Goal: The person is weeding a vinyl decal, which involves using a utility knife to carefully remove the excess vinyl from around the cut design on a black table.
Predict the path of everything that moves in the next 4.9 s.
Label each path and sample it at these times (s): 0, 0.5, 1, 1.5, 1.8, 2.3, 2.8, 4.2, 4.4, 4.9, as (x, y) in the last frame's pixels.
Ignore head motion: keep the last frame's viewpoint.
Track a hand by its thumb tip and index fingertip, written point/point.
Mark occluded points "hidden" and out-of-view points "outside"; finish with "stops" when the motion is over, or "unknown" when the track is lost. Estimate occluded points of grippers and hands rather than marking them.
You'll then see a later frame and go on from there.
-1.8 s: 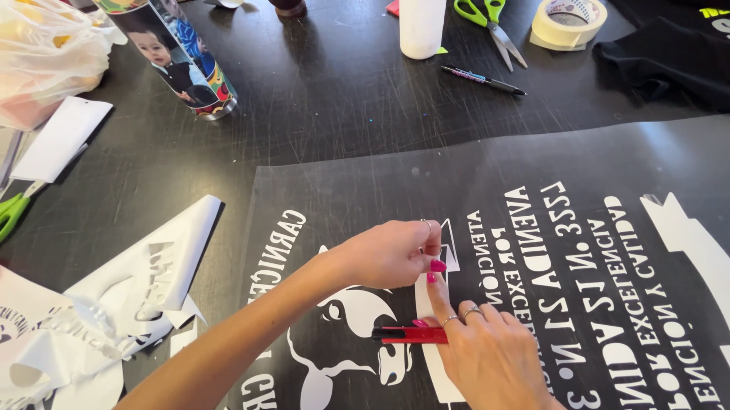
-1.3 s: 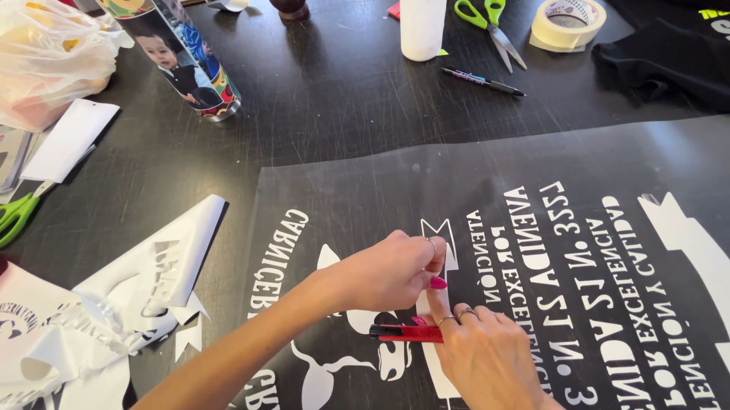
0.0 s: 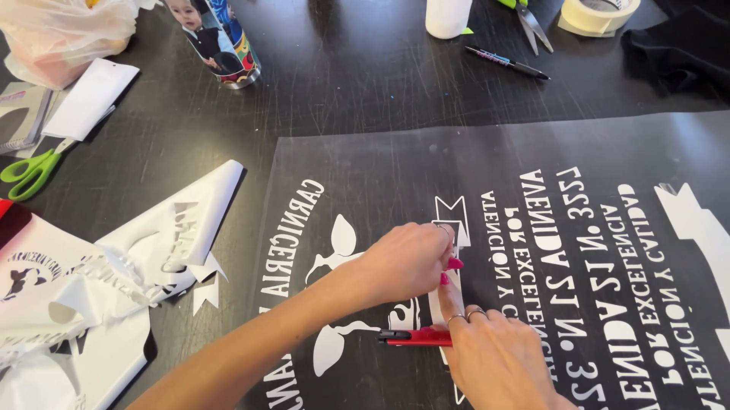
red and black utility knife: (429, 338) (428, 350) (428, 366) (437, 372) (442, 368) (441, 380) (439, 385) (438, 402) (438, 401) (448, 390)
white vinyl strip with letter cutouts: (448, 296) (455, 293) (463, 306) (461, 308) (465, 324) (465, 325) (466, 336) (476, 371) (483, 375) (489, 351)
left hand: (429, 259)/(432, 267) (444, 267)/(440, 262) (439, 308)/(453, 291) (436, 283)/(444, 293) (436, 306)/(445, 305) (443, 317)/(452, 288) (440, 319)/(436, 312) (441, 349)/(451, 321) (445, 349)/(462, 327) (463, 311)/(460, 309)
right hand: (449, 347)/(444, 280) (449, 350)/(447, 287) (448, 372)/(451, 316) (453, 378)/(453, 315) (457, 375)/(448, 317) (461, 390)/(450, 335) (461, 394)/(452, 344) outside/(455, 355) outside/(454, 358) (462, 403)/(467, 343)

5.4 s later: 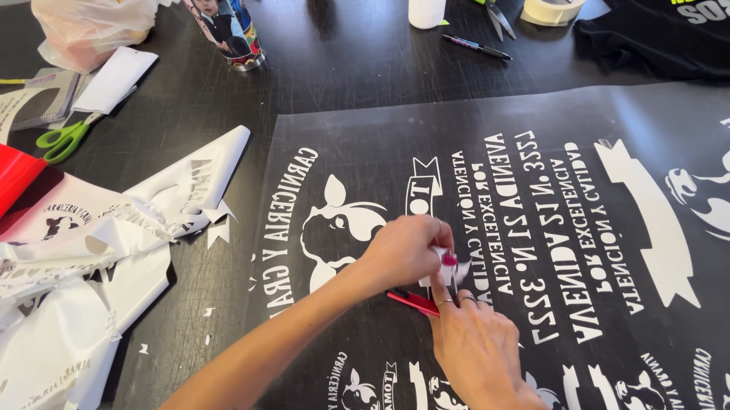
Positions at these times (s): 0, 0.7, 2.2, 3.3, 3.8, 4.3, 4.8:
red and black utility knife: (420, 304) (468, 263) (467, 267) (502, 235) stops
white vinyl strip with letter cutouts: (448, 269) (429, 309) (414, 228) (186, 272) stops
left hand: (421, 257)/(446, 258) (395, 307)/(421, 317) (402, 211)/(410, 209) (408, 282)/(413, 245) stops
right hand: (432, 316)/(437, 272) (458, 272)/(484, 275) (451, 271)/(480, 280) (446, 240)/(452, 241) (449, 240)/(455, 241) (451, 235)/(454, 239) (448, 238)/(448, 244)

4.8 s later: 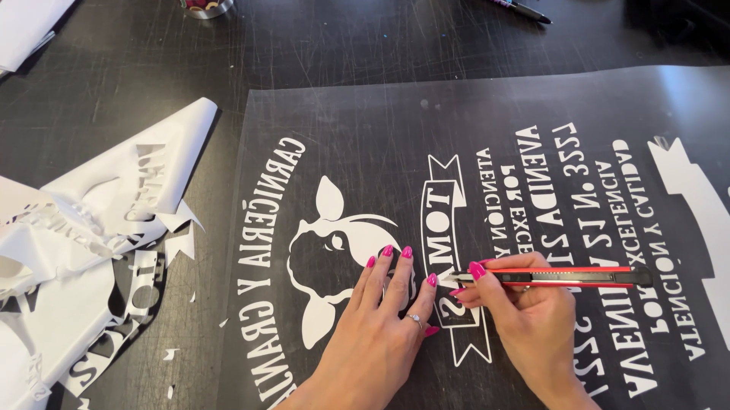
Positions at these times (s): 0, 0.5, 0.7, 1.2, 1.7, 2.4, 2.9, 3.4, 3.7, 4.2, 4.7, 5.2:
red and black utility knife: (550, 277) (558, 276) (558, 277) (556, 271) (587, 227) (566, 195) (562, 204) stops
left hand: (430, 320)/(431, 280) (425, 317)/(438, 271) (427, 323)/(443, 272) (418, 312)/(446, 274) (418, 240)/(407, 242) (419, 240)/(411, 240) (455, 260)/(451, 210) (451, 260)/(449, 215) (457, 266)/(444, 218) stops
right hand: (480, 269)/(479, 275) (486, 268)/(489, 271) (485, 266)/(488, 272) (491, 262)/(492, 266) (525, 214)/(528, 213) (506, 201)/(508, 199) (503, 207)/(498, 213) (500, 205)/(494, 234) (503, 203)/(496, 229) (501, 204)/(495, 224) (500, 201)/(493, 233) (498, 201)/(495, 215)

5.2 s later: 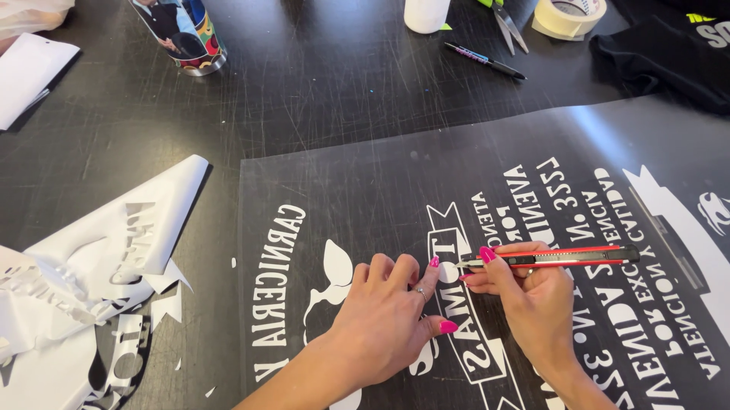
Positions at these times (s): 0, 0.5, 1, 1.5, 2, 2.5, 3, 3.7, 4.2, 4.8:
red and black utility knife: (550, 259) (566, 256) (588, 255) (568, 265) (592, 267) (564, 263) (530, 266) (526, 257) (522, 255) (595, 231)
left hand: (446, 321)/(436, 264) (437, 331)/(424, 274) (441, 351)/(427, 291) (419, 289)/(414, 301) (418, 283)/(436, 263) (424, 290)/(420, 290) (420, 294)/(413, 300) (423, 284)/(415, 287) (420, 287)/(411, 303) (450, 358)/(414, 339)
right hand: (488, 254)/(486, 267) (512, 247)/(504, 247) (537, 243)/(531, 235) (537, 253)/(532, 251) (548, 246)/(538, 242) (522, 252)/(523, 252) (501, 248)/(503, 258) (495, 243)/(493, 256) (489, 244)/(487, 259) (602, 229)/(583, 224)

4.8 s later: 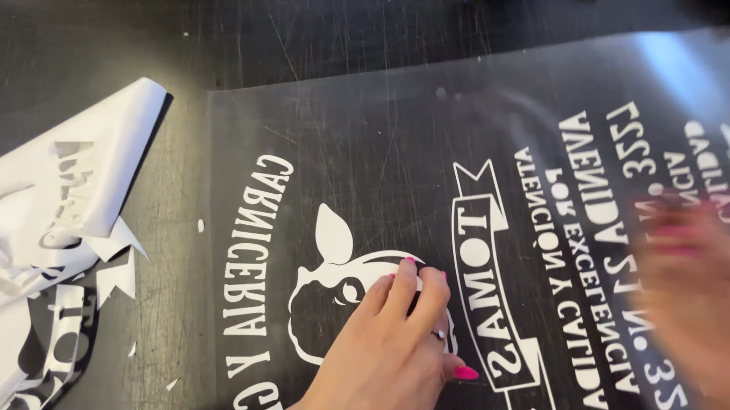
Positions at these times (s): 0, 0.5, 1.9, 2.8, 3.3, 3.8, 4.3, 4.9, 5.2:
red and black utility knife: (684, 216) (610, 152) (482, 159) (492, 160) (636, 70) outside outside outside outside
left hand: (469, 366)/(425, 337) (468, 363)/(433, 288) (436, 326)/(422, 289) (448, 280)/(453, 248) (397, 269)/(384, 282) (43, 343)/(10, 288) (40, 332)/(64, 345) outside/(74, 352) (317, 395)/(316, 383)
right hand: (695, 215)/(668, 205) (567, 189)/(549, 170) (460, 203)/(462, 196) (477, 200)/(485, 194) (588, 89)/(552, 89) outside outside outside outside

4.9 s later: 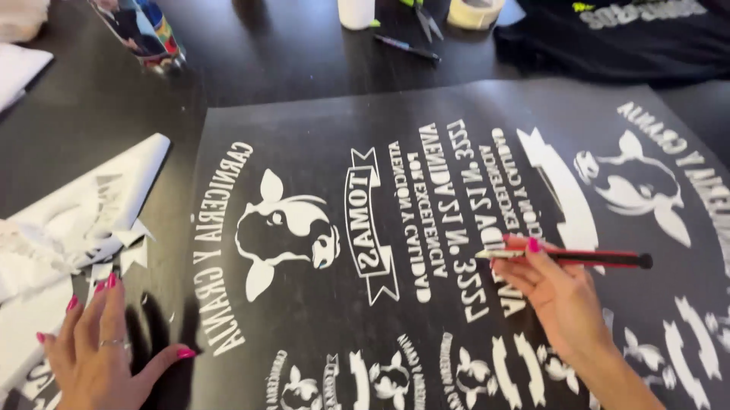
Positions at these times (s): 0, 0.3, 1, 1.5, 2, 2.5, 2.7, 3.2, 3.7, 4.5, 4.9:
red and black utility knife: (570, 257) (561, 186) (470, 151) (465, 159) (462, 158) (464, 161) (468, 160) (475, 159) (472, 161) (467, 164) (474, 163)
left hand: (185, 347)/(112, 281) (263, 271)/(261, 263) (372, 217)/(392, 191) (373, 212)/(389, 192) (372, 208)/(388, 190) (374, 214)/(390, 192) (374, 216)/(392, 194) (372, 227)/(394, 197) (372, 222)/(394, 192) stops
right hand: (527, 248)/(506, 241) (516, 177)/(498, 175) (426, 168)/(430, 169) (427, 172)/(429, 177) (424, 170)/(420, 190) (421, 174)/(417, 197) (421, 175)/(417, 198) (428, 172)/(426, 186) (422, 176)/(422, 198) (421, 179)/(422, 188) (423, 180)/(425, 186)

